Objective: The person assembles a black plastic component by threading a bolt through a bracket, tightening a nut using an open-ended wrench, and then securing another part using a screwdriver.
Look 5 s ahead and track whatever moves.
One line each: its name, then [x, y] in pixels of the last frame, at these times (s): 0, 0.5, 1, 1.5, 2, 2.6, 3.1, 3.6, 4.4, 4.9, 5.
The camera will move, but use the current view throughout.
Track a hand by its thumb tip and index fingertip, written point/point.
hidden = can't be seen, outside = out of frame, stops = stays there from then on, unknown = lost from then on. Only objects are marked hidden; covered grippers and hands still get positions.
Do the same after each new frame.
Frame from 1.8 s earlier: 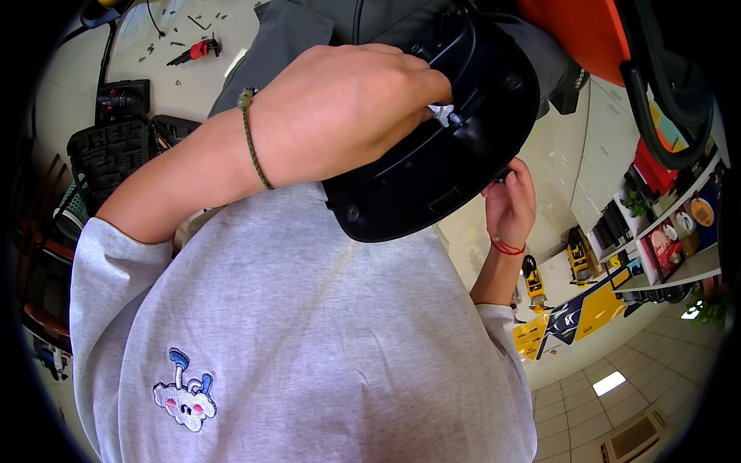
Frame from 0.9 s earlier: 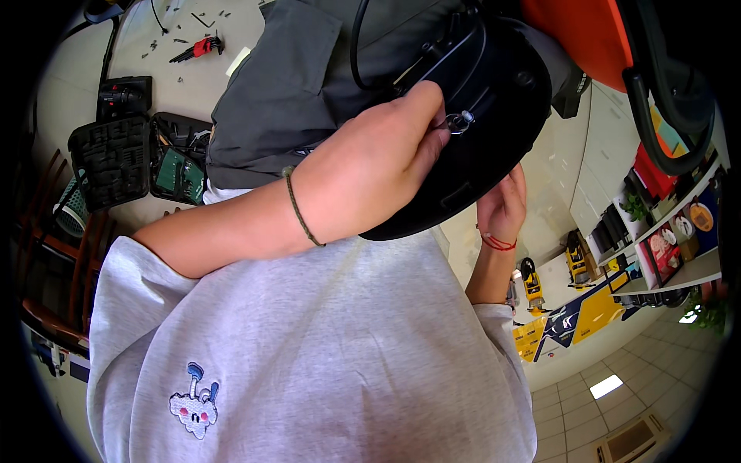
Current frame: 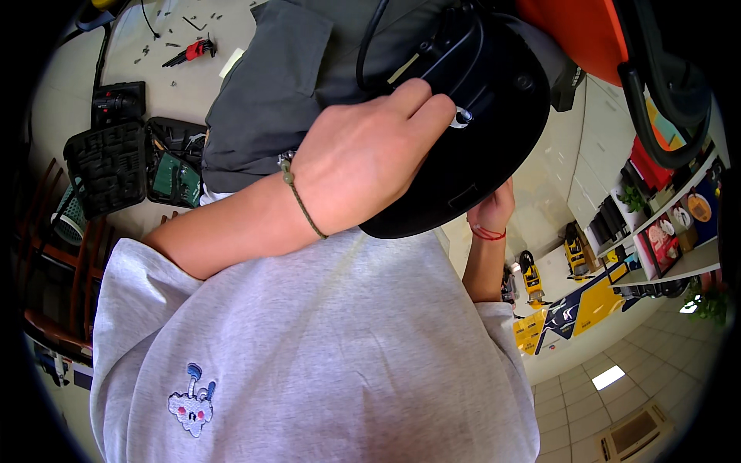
black plastic housing: [465, 134] [466, 137] [468, 135] [462, 132] [444, 124] [440, 122] [452, 122] stops
silver open-ended wrench: [455, 119] [331, 82] [462, 117] [452, 111] [448, 107] stops
black-handled socket screwdriver: hidden hidden hidden [521, 156] [521, 140] [517, 146] [529, 146] [512, 152] [521, 140] [532, 143] [535, 140]
left hand: [428, 135]/[437, 117] [427, 121]/[458, 102] [441, 123]/[454, 108] [435, 121]/[445, 104] [429, 117]/[436, 98] [435, 113]/[439, 95] [442, 117]/[444, 100] [438, 111]/[441, 96] stops
right hand: [495, 167]/[487, 151] [494, 165]/[488, 151] [495, 166]/[488, 149] [541, 154]/[524, 135] [563, 145]/[558, 124] [556, 168]/[552, 139] [541, 167]/[551, 136] [500, 177]/[505, 141] [543, 141]/[534, 116] [546, 155]/[556, 139] [554, 152]/[562, 138]

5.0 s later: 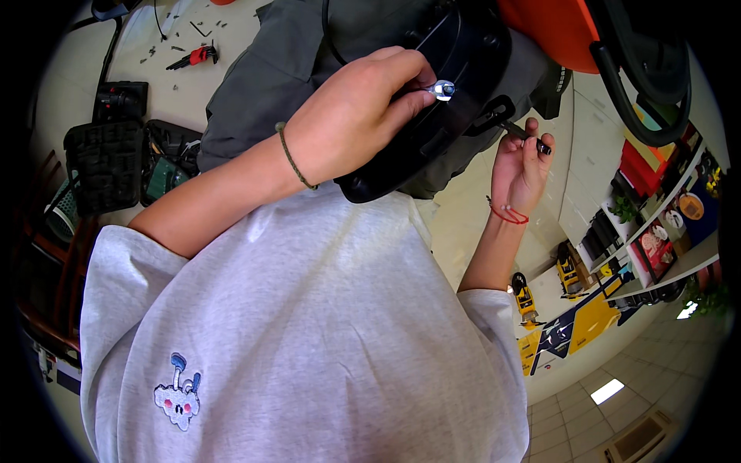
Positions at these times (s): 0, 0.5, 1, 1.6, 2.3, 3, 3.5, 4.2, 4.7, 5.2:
black plastic housing: [433, 104] [437, 105] [440, 108] [419, 102] [400, 97] [401, 99] [402, 98] [416, 97] [433, 105] [438, 107]
silver open-ended wrench: [435, 90] [439, 91] [440, 93] [429, 88] hidden hidden [413, 75] [427, 81] [430, 91] [441, 93]
black-handled socket screwdriver: [521, 134] [520, 134] [524, 124] [500, 105] [500, 118] [496, 118] [495, 114] [503, 118] [514, 132] [519, 128]
left hand: [425, 95]/[424, 86] [425, 99]/[426, 87] [428, 102]/[428, 87] [418, 101]/[415, 89] [406, 89]/[408, 77] [406, 88]/[413, 78] [409, 88]/[408, 76] [408, 90]/[412, 77] [424, 100]/[421, 88] [424, 100]/[427, 84]
right hand: [540, 145]/[547, 130] [543, 139]/[520, 117] [540, 145]/[539, 125] [547, 112]/[545, 99] [537, 151]/[537, 126] [511, 141]/[514, 118] [527, 140]/[527, 122] [552, 139]/[544, 110] [537, 153]/[544, 130] [547, 144]/[535, 119]

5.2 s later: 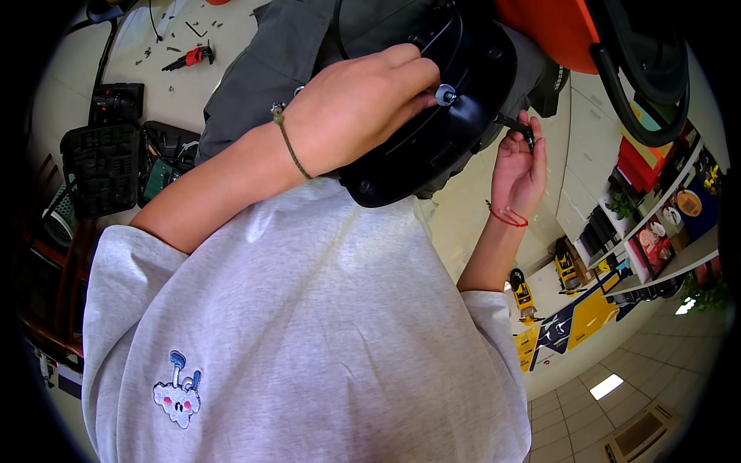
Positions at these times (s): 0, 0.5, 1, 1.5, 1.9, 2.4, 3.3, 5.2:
black plastic housing: [438, 109] [436, 108] [440, 108] [455, 118] [443, 111] [440, 109] [439, 110] [420, 96]
silver open-ended wrench: [440, 95] [302, 69] [307, 58] [328, 66] [312, 62] [305, 55] [305, 63] [433, 80]
black-handled socket screwdriver: [518, 127] [518, 129] [519, 127] [535, 138] [510, 130] [512, 130] [515, 135] [518, 125]
left hand: [423, 102]/[427, 86] [421, 95]/[429, 79] [425, 96]/[431, 86] [438, 106]/[439, 94] [426, 99]/[440, 85] [421, 92]/[433, 80] [429, 99]/[432, 81] [411, 88]/[418, 70]
right hand: [545, 143]/[533, 119] [544, 143]/[532, 117] [540, 143]/[524, 115] [522, 131]/[516, 118] [524, 127]/[510, 123] [522, 127]/[507, 123] [527, 133]/[520, 121] [531, 142]/[538, 118]

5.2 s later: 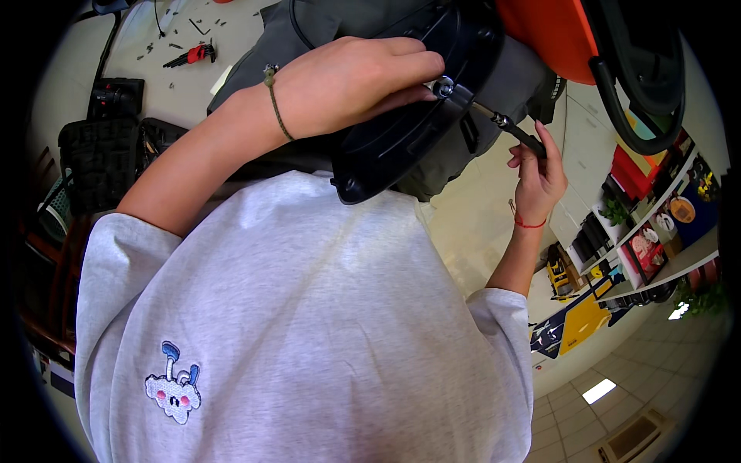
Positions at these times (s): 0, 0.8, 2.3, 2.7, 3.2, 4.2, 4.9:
black plastic housing: [424, 102] [426, 103] [431, 107] [438, 109] [443, 113] [435, 108] [439, 108]
silver open-ended wrench: [437, 87] [438, 89] [444, 90] [311, 67] [316, 71] [302, 61] [305, 65]
black-handled socket screwdriver: [515, 132] [523, 127] [521, 134] [531, 138] [539, 134] [526, 129] [528, 130]
left hand: [415, 94]/[423, 77] [421, 98]/[426, 77] [427, 100]/[430, 81] [432, 103]/[433, 86] [439, 112]/[440, 96] [429, 100]/[433, 84] [434, 104]/[434, 84]
right hand: [527, 149]/[534, 126] [556, 157]/[559, 136] [559, 151]/[547, 122] [556, 155]/[558, 134] [569, 153]/[566, 126] [565, 146]/[544, 130] [558, 143]/[546, 122]

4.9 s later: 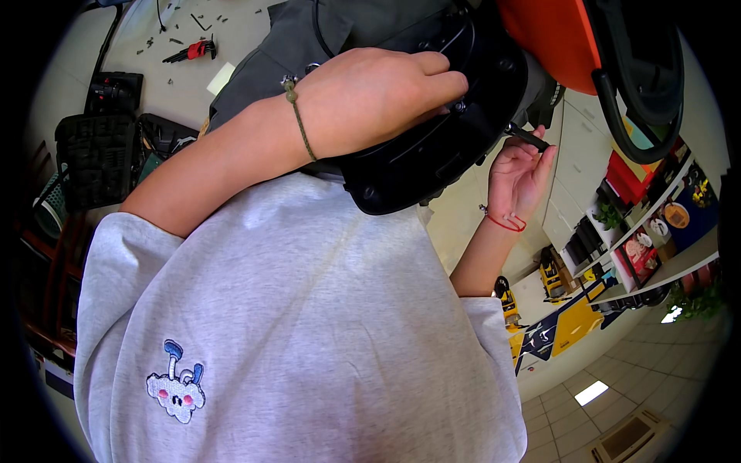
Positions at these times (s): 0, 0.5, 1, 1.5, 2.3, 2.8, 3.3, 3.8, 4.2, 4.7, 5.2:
right hand: [557, 151]/[545, 130] [556, 153]/[543, 128] [564, 152]/[542, 127] [562, 151]/[541, 128] [562, 153]/[544, 130] [559, 161]/[546, 129] [554, 163]/[558, 139] [553, 150]/[549, 134] [553, 149]/[547, 132] [547, 150]/[540, 137] [549, 152]/[543, 139]

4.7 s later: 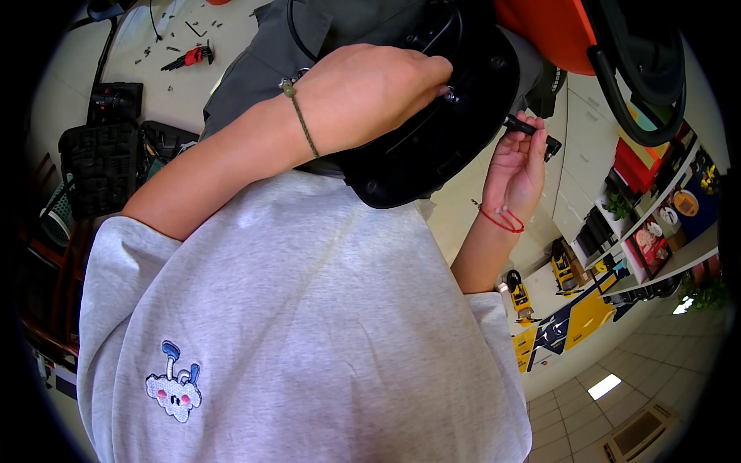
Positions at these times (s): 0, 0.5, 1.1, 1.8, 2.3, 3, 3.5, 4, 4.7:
black plastic housing: [439, 110] [439, 110] [430, 106] [431, 105] [433, 106] [433, 107] [435, 110] [420, 102] [417, 99]
silver open-ended wrench: [302, 73] [303, 71] [360, 74] [431, 87] [433, 89] [431, 91] [431, 92] [423, 80] [424, 59]
black-handled socket screwdriver: [530, 132] [527, 128] [507, 127] [507, 127] [507, 128] [506, 130] [505, 130] [494, 121] [489, 115]
left hand: [437, 95]/[422, 81] [439, 95]/[426, 82] [434, 89]/[419, 74] [425, 97]/[450, 79] [430, 99]/[441, 79] [410, 102]/[423, 83] [432, 99]/[438, 83] [426, 92]/[440, 74] [423, 93]/[435, 62]
right hand: [547, 136]/[538, 123] [548, 138]/[541, 125] [523, 133]/[518, 115] [518, 135]/[519, 124] [517, 134]/[516, 123] [516, 135]/[514, 125] [516, 135]/[513, 126] [516, 133]/[516, 126] [513, 129]/[513, 122]

